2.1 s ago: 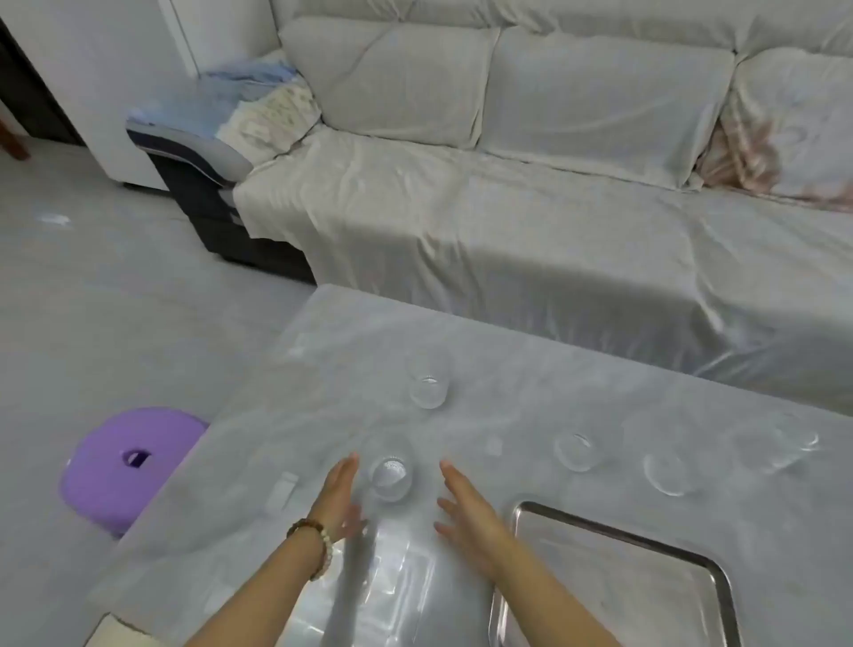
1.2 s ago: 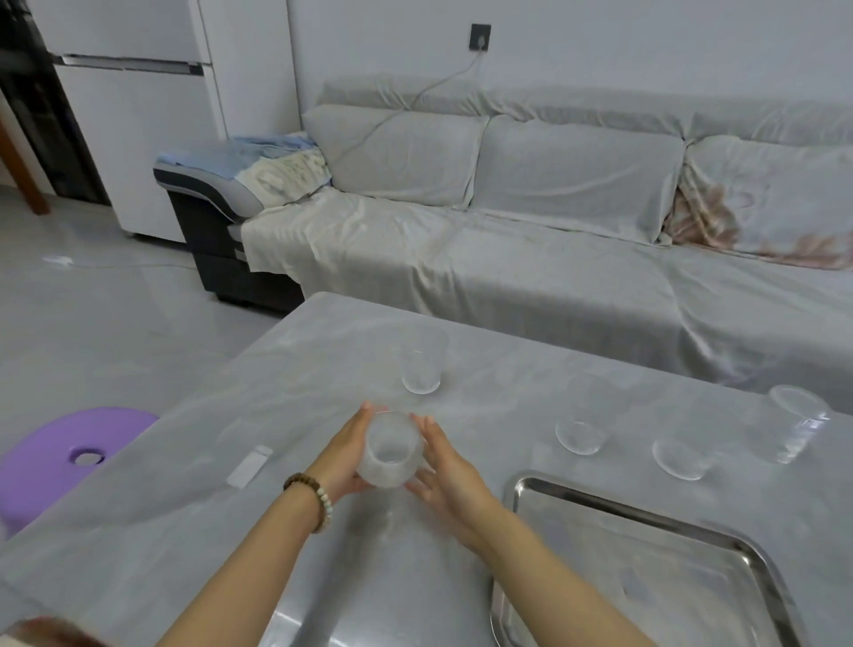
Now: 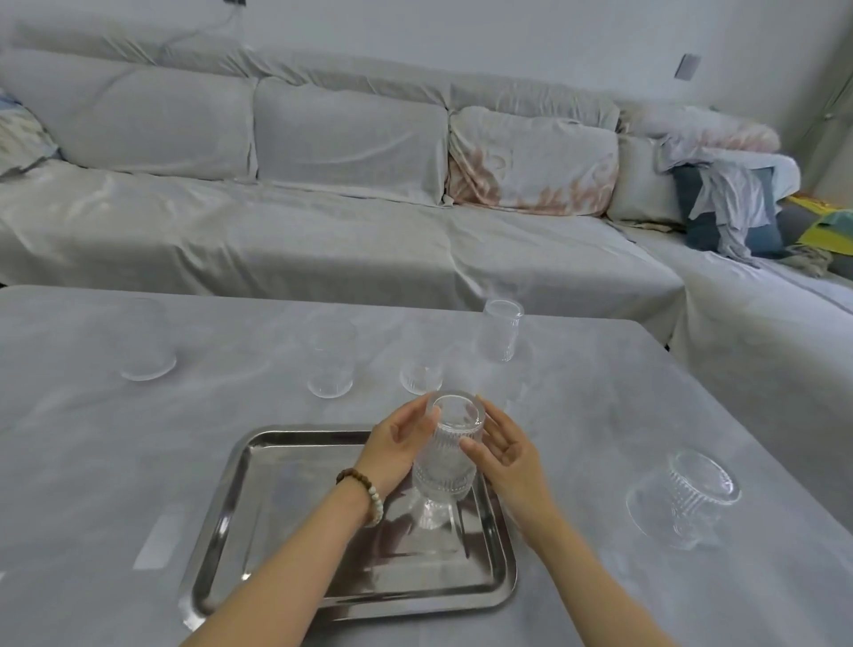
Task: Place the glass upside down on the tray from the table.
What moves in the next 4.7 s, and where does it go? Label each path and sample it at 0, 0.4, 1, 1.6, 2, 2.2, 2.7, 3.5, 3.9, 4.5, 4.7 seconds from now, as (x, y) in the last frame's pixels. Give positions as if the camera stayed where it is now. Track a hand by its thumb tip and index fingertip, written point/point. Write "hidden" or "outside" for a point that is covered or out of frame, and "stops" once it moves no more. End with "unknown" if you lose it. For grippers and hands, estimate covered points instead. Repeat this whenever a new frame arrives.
clear ribbed glass: (141, 341) (141, 341) (141, 341) (141, 341) (143, 341) (146, 336) (233, 328) (368, 442) (380, 444) (385, 447) (389, 458)
left hand: (445, 410)/(447, 392) (439, 421)/(442, 399) (340, 386)/(344, 376) (42, 341)/(48, 353) (88, 309)/(120, 327) (69, 315)/(105, 326) (182, 321)/(220, 324) (386, 455)/(356, 394) (401, 464)/(373, 398) (387, 438)/(364, 386) (319, 362)/(295, 338)
right hand: (455, 442)/(469, 398) (453, 444)/(464, 403) (442, 382)/(452, 348) (148, 334)/(168, 336) (153, 317)/(126, 323) (162, 316)/(144, 317) (197, 321)/(242, 295) (427, 435)/(446, 389) (432, 440)/(448, 392) (434, 425)/(450, 382) (412, 362)/(415, 339)

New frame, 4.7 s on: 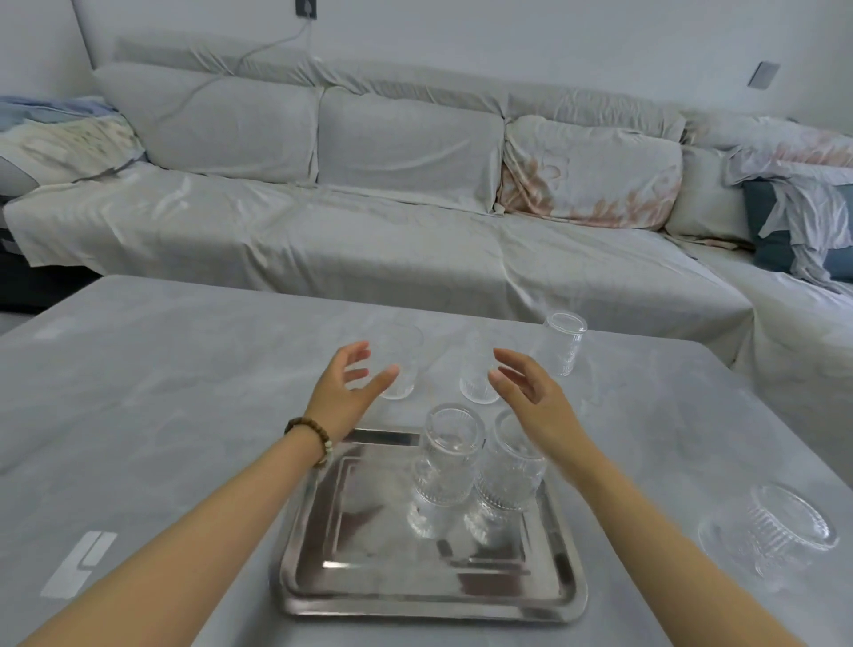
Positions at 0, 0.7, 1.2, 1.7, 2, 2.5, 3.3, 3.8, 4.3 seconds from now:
clear ribbed glass: (395, 363) (393, 357) (388, 321) (375, 433) (379, 453) (380, 453) (383, 446) stops
clear ribbed glass: (482, 370) (482, 370) (482, 370) (482, 370) (482, 370) (482, 370) (482, 370) (482, 370) (464, 306)
left hand: (395, 365)/(369, 341) (411, 349)/(377, 317) (351, 304)/(367, 302) (340, 398)/(358, 390) (365, 422)/(374, 408) (388, 435)/(370, 398) (400, 363)/(390, 348) (415, 333)/(415, 339) (438, 296)/(443, 313)
right hand: (488, 372)/(488, 350) (437, 329)/(431, 336) (404, 325)/(400, 319) (366, 451)/(381, 378) (366, 464)/(374, 391) (424, 459)/(426, 395) (483, 371)/(496, 340) (461, 351)/(493, 324) (485, 283)/(490, 279)

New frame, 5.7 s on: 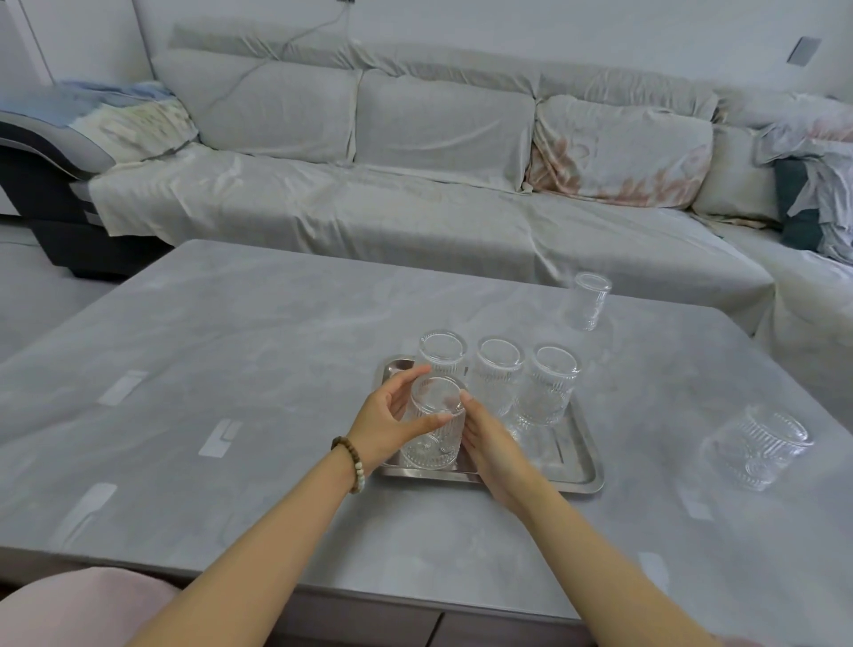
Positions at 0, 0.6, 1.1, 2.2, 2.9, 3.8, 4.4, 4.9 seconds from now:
clear ribbed glass: (586, 302) (586, 302) (586, 302) (610, 263) (552, 349) (503, 428) stops
left hand: (453, 421)/(436, 371) (438, 395)/(432, 375) (503, 261)/(502, 264) (608, 232)/(601, 247) (553, 307)/(551, 310) (467, 391)/(454, 353) (471, 384)/(465, 348) (666, 373)/(647, 342)
right hand: (453, 396)/(428, 407) (455, 391)/(432, 397) (616, 293)/(614, 288) (617, 247)/(624, 243) (557, 344)/(564, 299) (492, 424)/(517, 379) (509, 418)/(532, 371) (797, 411)/(839, 381)

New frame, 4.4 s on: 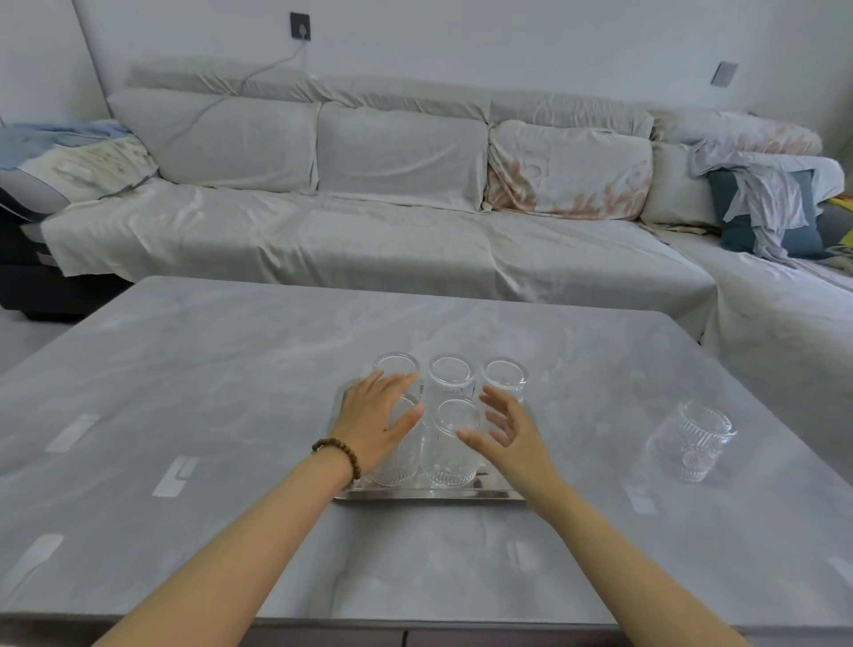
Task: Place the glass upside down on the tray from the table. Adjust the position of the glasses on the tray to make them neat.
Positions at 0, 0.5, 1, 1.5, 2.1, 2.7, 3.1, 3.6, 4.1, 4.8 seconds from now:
clear ribbed glass: (690, 442) (690, 442) (691, 440) (689, 422) (560, 395) (522, 434) (514, 438) (514, 442) (512, 440) (500, 435)
left hand: (420, 403)/(415, 369) (597, 379)/(582, 351) (690, 415)/(674, 404) (690, 397)/(680, 385) (551, 367)/(551, 358) (477, 411)/(469, 376) (477, 413)/(470, 379) (478, 408)/(466, 367) (419, 466)/(369, 373) (403, 469)/(368, 387)
right hand: (456, 433)/(477, 386) (710, 405)/(743, 375) (692, 444)/(716, 414) (691, 424)/(709, 398) (564, 397)/(574, 359) (519, 439)/(535, 397) (510, 446)/(528, 402) (506, 453)/(527, 393) (499, 479)/(516, 384) (478, 476)/(505, 388)

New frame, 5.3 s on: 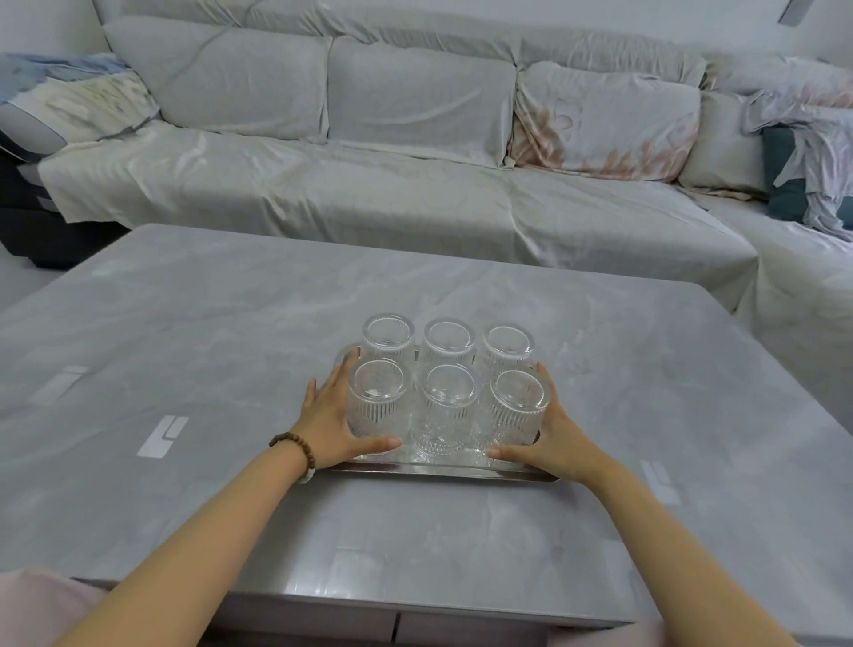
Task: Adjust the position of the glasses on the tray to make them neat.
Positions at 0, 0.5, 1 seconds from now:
left hand: (403, 440)/(360, 345) (442, 415)/(439, 346) (444, 410)/(440, 348)
right hand: (484, 452)/(531, 355) (475, 421)/(470, 370) (478, 416)/(471, 373)

